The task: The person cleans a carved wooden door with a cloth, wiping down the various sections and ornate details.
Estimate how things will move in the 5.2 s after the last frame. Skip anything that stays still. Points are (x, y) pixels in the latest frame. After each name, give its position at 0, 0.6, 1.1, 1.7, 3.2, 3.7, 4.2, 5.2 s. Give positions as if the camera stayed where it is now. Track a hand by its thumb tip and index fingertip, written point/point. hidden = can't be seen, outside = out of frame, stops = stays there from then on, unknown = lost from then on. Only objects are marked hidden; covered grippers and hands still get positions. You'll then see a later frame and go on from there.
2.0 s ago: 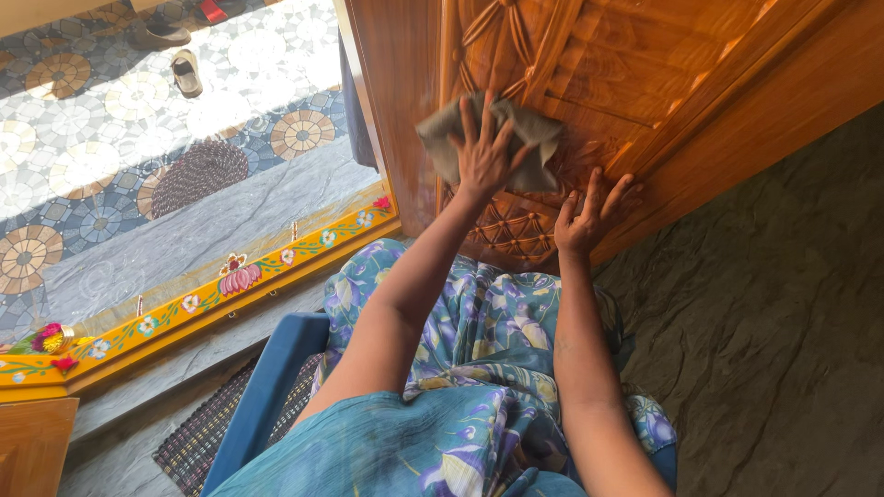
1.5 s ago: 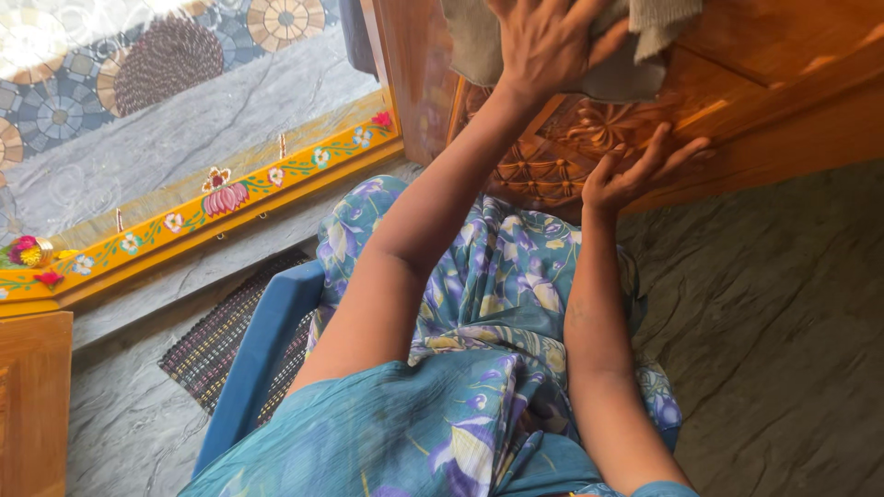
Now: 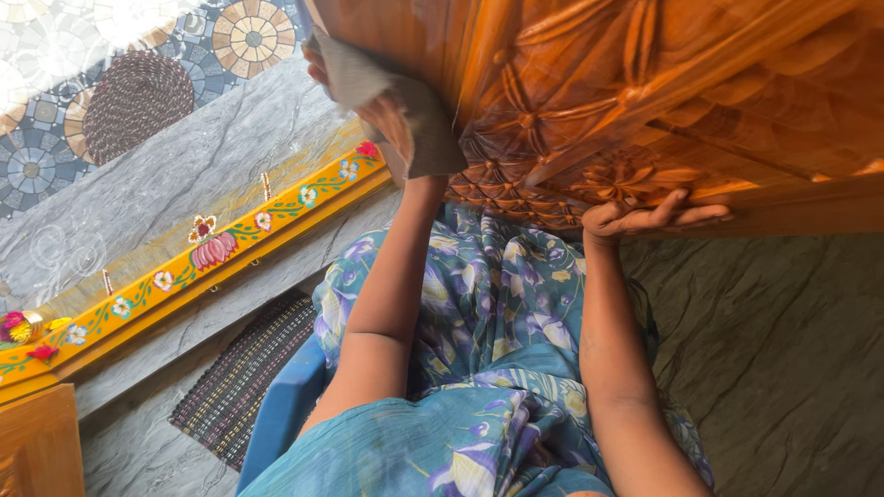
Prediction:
grey-brown cleaning cloth: (394, 108) (565, 144) (574, 135) (580, 129) (602, 163) (528, 189) (564, 189) (592, 155)
left hand: (417, 87)/(357, 66) (630, 173)/(600, 113) (622, 165)/(641, 120) (632, 147)/(663, 123) (496, 165)/(483, 107) (493, 164)/(486, 104) (492, 163)/(487, 107) (482, 163)/(482, 107)
right hand: (625, 208)/(688, 190) (605, 177)/(654, 179) (677, 183)/(720, 166) (682, 180)/(725, 167) (530, 145)/(602, 126) (480, 187)/(516, 162) (545, 182)/(593, 172) (542, 133)/(604, 123)

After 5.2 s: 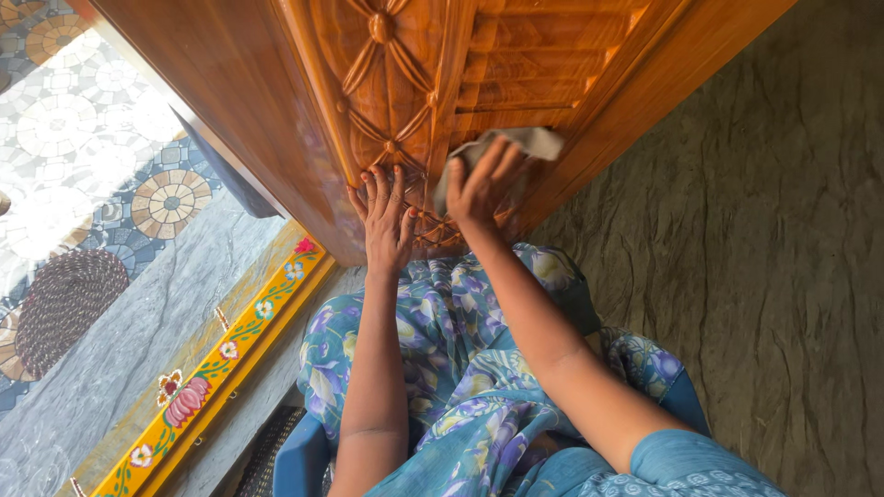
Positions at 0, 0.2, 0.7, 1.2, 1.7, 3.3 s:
grey-brown cleaning cloth: (495, 163) (470, 170) (483, 186) (572, 180) (577, 131) hidden
left hand: (415, 206)/(395, 167) (415, 206)/(395, 167) (413, 207)/(391, 169) (415, 209)/(391, 173) (422, 207)/(397, 168) (362, 107)/(306, 74)
right hand: (449, 165)/(490, 137) (444, 175)/(471, 139) (463, 194)/(500, 166) (554, 177)/(607, 170) (552, 127)/(619, 91) unknown

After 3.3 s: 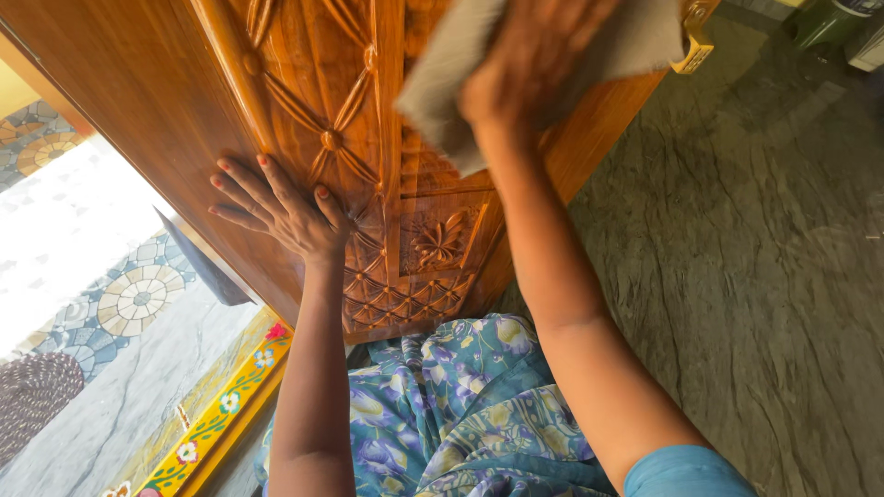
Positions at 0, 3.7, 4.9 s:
grey-brown cleaning cloth: hidden (291, 111) (375, 123)
left hand: (314, 186)/(257, 160) (314, 226)/(275, 204) (275, 192)/(215, 125)

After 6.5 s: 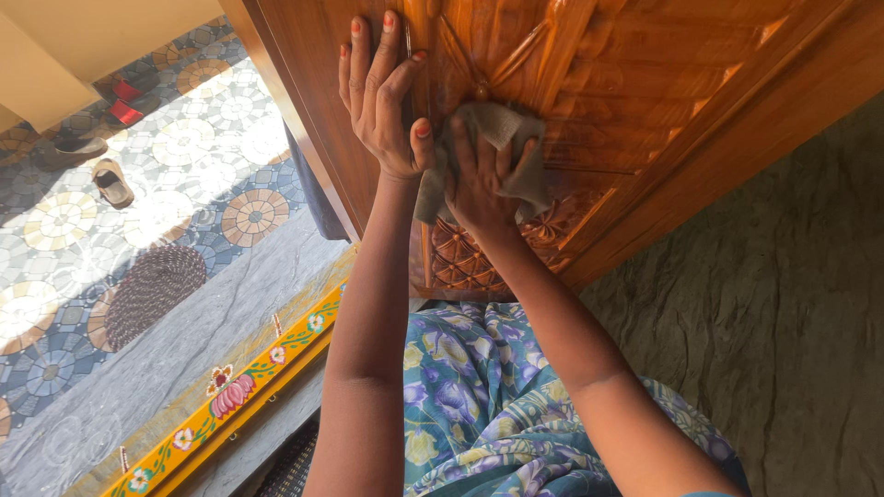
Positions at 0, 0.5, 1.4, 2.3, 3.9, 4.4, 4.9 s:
grey-brown cleaning cloth: (486, 162) (482, 95) (520, 78) (485, 63) (480, 160) (428, 179) (510, 153)
left hand: (413, 120)/(419, 59) (406, 122)/(395, 50) (425, 122)/(418, 61) (419, 117)/(411, 58) outside (518, 459)/(619, 466) (423, 237)/(405, 205)
right hand: (440, 162)/(459, 115) (429, 90)/(418, 39) (458, 80)/(506, 17) (446, 46)/outside (445, 158)/(441, 131) (413, 194)/(397, 174) (461, 178)/(458, 139)

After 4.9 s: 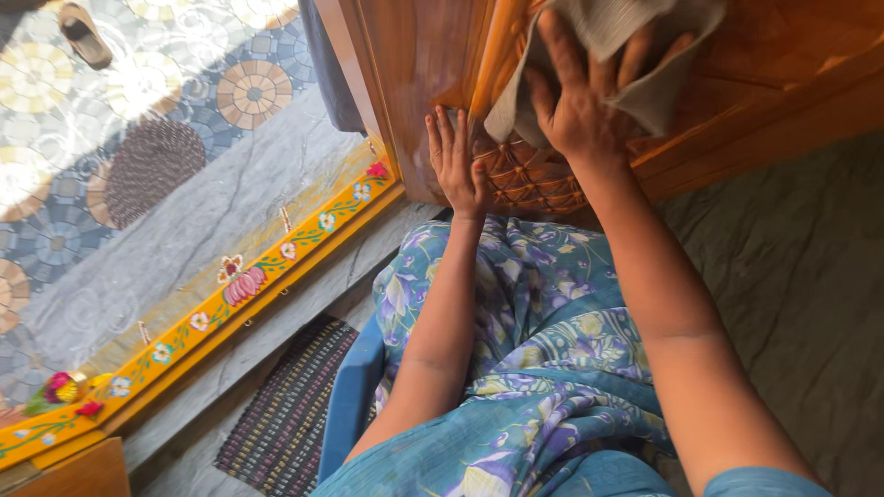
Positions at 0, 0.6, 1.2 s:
grey-brown cleaning cloth: (608, 62) (550, 130) (555, 134)
right hand: (535, 86)/(546, 31) (502, 130)/(526, 99) (515, 129)/(556, 96)

